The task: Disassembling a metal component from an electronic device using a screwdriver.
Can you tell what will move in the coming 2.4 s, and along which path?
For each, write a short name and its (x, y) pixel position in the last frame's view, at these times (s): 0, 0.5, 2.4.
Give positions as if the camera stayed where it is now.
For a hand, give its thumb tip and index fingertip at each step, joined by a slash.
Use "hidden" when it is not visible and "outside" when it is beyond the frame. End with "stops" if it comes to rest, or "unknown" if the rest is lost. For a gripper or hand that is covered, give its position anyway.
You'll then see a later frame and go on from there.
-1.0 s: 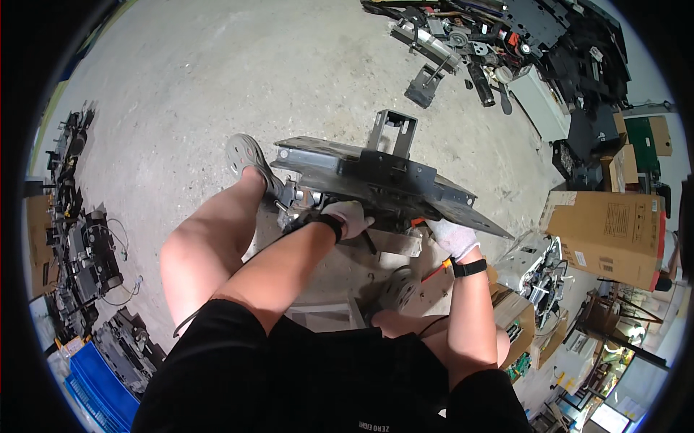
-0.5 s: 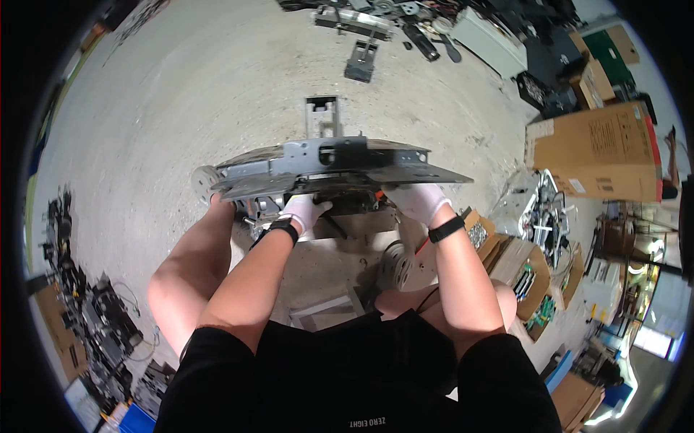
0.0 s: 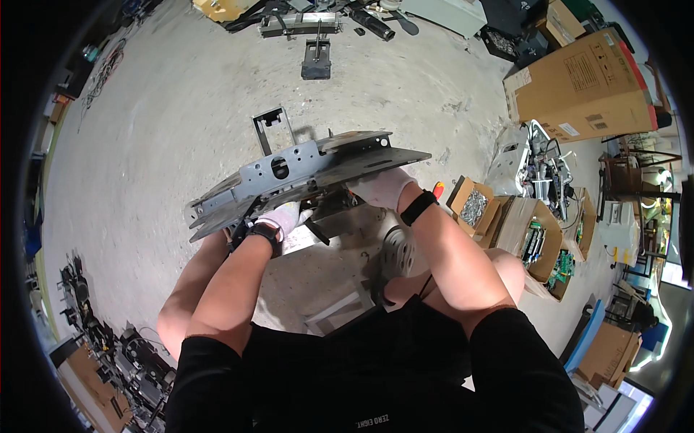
left hand: (312, 211)/(297, 201) (305, 213)/(294, 213) (301, 212)/(287, 212)
right hand: (356, 185)/(353, 178) (351, 178)/(353, 178) (368, 197)/(387, 198)

